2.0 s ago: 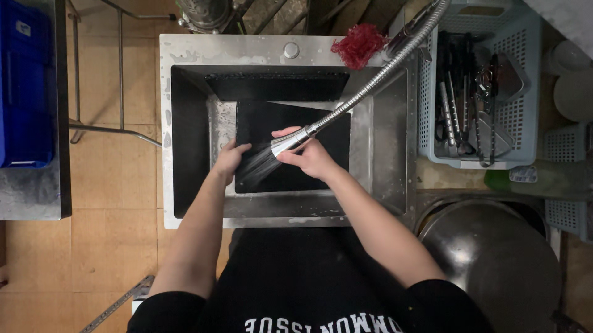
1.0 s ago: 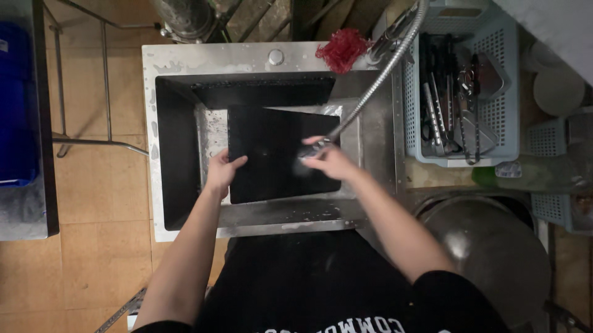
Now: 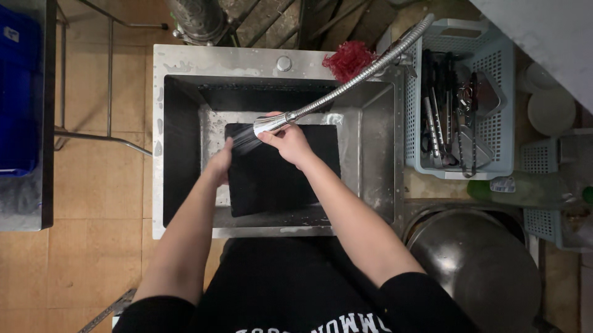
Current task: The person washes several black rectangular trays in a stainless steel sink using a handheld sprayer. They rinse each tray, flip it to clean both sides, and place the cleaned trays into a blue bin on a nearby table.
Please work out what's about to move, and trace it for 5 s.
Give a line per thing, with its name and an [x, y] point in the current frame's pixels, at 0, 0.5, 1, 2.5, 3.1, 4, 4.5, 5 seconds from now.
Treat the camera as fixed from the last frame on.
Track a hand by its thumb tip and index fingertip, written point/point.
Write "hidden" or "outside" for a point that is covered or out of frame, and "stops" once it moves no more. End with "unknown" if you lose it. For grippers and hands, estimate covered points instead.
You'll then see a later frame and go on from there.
large black slate tray: [282, 169] [279, 169] [289, 171] [236, 154] [207, 155] [178, 167] [201, 188] [174, 184]
chrome sprayer with flexible hose: [272, 123] [312, 117] [309, 133] stops
left hand: [232, 137]/[239, 155] [239, 170]/[239, 160] [258, 191]/[257, 168] [188, 225]/[161, 164] [121, 223]/[112, 169] [153, 215]/[160, 176] [176, 224]/[182, 193] [144, 235]/[151, 207]
right hand: [259, 135]/[264, 116] [298, 127]/[308, 108] [336, 140]/[335, 120] [276, 134]/[275, 139] [272, 137]/[264, 142] [214, 153]/[209, 127] [147, 158]/[133, 124] [283, 140]/[278, 151]

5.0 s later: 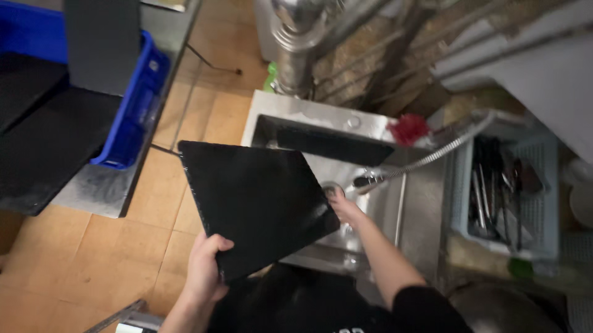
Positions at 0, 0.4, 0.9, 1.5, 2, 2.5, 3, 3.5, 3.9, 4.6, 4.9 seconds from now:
large black slate tray: [257, 203] [275, 173] [356, 112] outside outside [108, 47] [139, 62] [126, 44] [123, 33] [124, 10] [134, 27]
large black slate tray: [26, 85] [26, 85] [26, 85] [26, 85] [26, 85] [26, 85] [26, 85] [26, 85] [26, 85] [45, 166] [33, 169]
left hand: [227, 241]/[233, 219] [240, 208]/[245, 180] [48, 211]/[80, 180] [3, 242]/[17, 233] [40, 160]/[39, 150] outside outside/[2, 60] outside outside outside outside
right hand: [334, 185]/[324, 194] [284, 243]/[289, 203] [319, 174]/[338, 166] outside outside [38, 24]/[41, 14] [94, 34]/[85, 19] outside outside outside outside

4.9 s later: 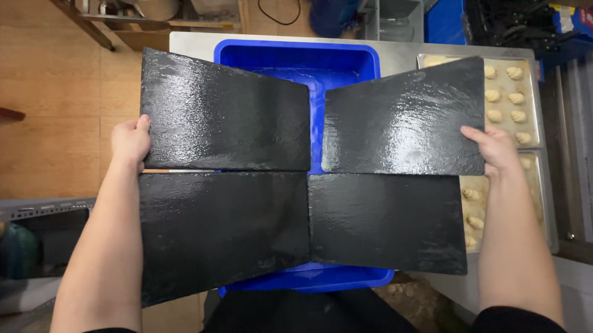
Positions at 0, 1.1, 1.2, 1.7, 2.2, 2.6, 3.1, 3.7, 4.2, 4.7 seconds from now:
left hand: [146, 116]/[151, 126] [179, 190]/[161, 173] [189, 219]/[172, 201] [194, 256]/[178, 240] [187, 256]/[176, 237] [176, 232]/[182, 213] [208, 269]/[223, 260] outside outside outside
right hand: [465, 130]/[461, 128] [319, 148]/[321, 118] [318, 159]/[320, 128] [322, 169]/[325, 136] [311, 175]/[318, 145] [331, 289]/[337, 291] outside outside outside outside

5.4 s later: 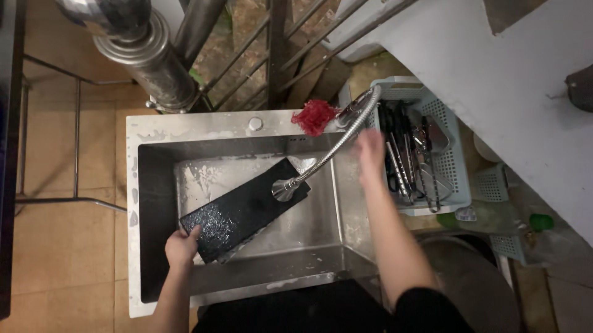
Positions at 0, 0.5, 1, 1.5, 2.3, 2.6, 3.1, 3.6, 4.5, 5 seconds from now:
chrome sprayer with flexible hose: [286, 188] [286, 188] [286, 188] [256, 192] [279, 175] [248, 200] [311, 191] [309, 193] [261, 195] [261, 195]
narrow black slate tray: [243, 209] [242, 210] [240, 203] [253, 195] [254, 189] [251, 188] [255, 211] [237, 201] [274, 201] [204, 227]
left hand: [201, 224]/[191, 235] [196, 228]/[187, 240] [194, 209]/[189, 214] [223, 207]/[225, 201] [234, 202]/[234, 185] [227, 197]/[223, 186] [226, 233]/[245, 212] [200, 207]/[190, 187] [238, 205]/[251, 200] [161, 239]/[189, 225]
right hand: [363, 134]/[369, 128] [390, 102]/[371, 100] [370, 138]/[371, 133] [263, 202]/[259, 184] [270, 182]/[279, 164] [248, 207]/[252, 194] [304, 192]/[312, 180] [301, 194]/[309, 184] [257, 218]/[260, 192] [199, 207]/[213, 174]

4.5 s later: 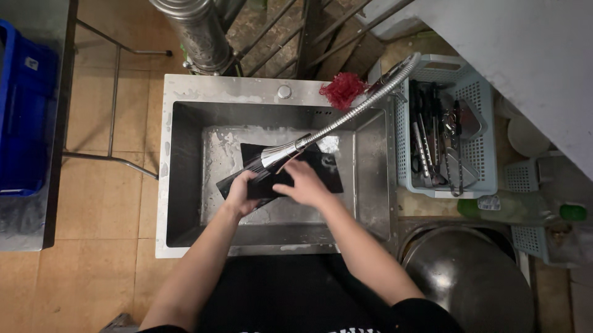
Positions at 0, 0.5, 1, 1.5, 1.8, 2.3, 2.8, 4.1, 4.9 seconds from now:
narrow black slate tray: [292, 171] [225, 187] [263, 190] [308, 176] [263, 174] [196, 164] [157, 180] outside outside
left hand: [257, 172]/[270, 171] [185, 191]/[210, 183] [203, 193]/[219, 191] [249, 168]/[256, 174] [222, 170]/[228, 168] [189, 182]/[182, 168] [144, 203]/[135, 183] outside outside
right hand: [274, 187]/[279, 163] [221, 170]/[236, 141] [319, 156]/[319, 160] [375, 164]/[375, 160] [314, 166]/[314, 166] [289, 176]/[289, 173] [269, 195]/[270, 189] unknown

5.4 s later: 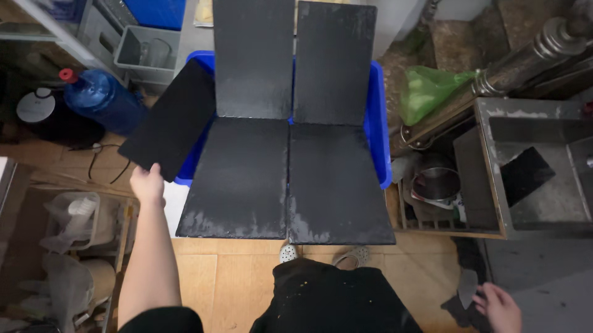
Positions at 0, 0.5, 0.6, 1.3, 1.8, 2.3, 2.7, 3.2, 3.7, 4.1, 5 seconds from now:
narrow black slate tray: [524, 176] [524, 176] [524, 176] [524, 176] [490, 188] [483, 195] [526, 196] [506, 187] [565, 161] [554, 172] [502, 178]
left hand: [154, 159]/[143, 156] [288, 156]/[284, 140] [320, 166]/[318, 152] [490, 207]/[480, 196] [453, 213]/[438, 211] [442, 213]/[421, 211] [471, 195]/[456, 193] [500, 181]/[487, 182] [537, 187]/[538, 179] [514, 188]/[521, 169] [475, 185]/[470, 183]
right hand: [486, 278]/[483, 277] [550, 264]/[545, 261] [555, 242]/[548, 240] [538, 188]/[528, 190] [505, 176]/[520, 164] [500, 172]/[502, 172] [568, 190]/[562, 195] [520, 178]/[509, 185] [550, 178]/[537, 176] [526, 173]/[529, 167] [524, 180]/[518, 170]

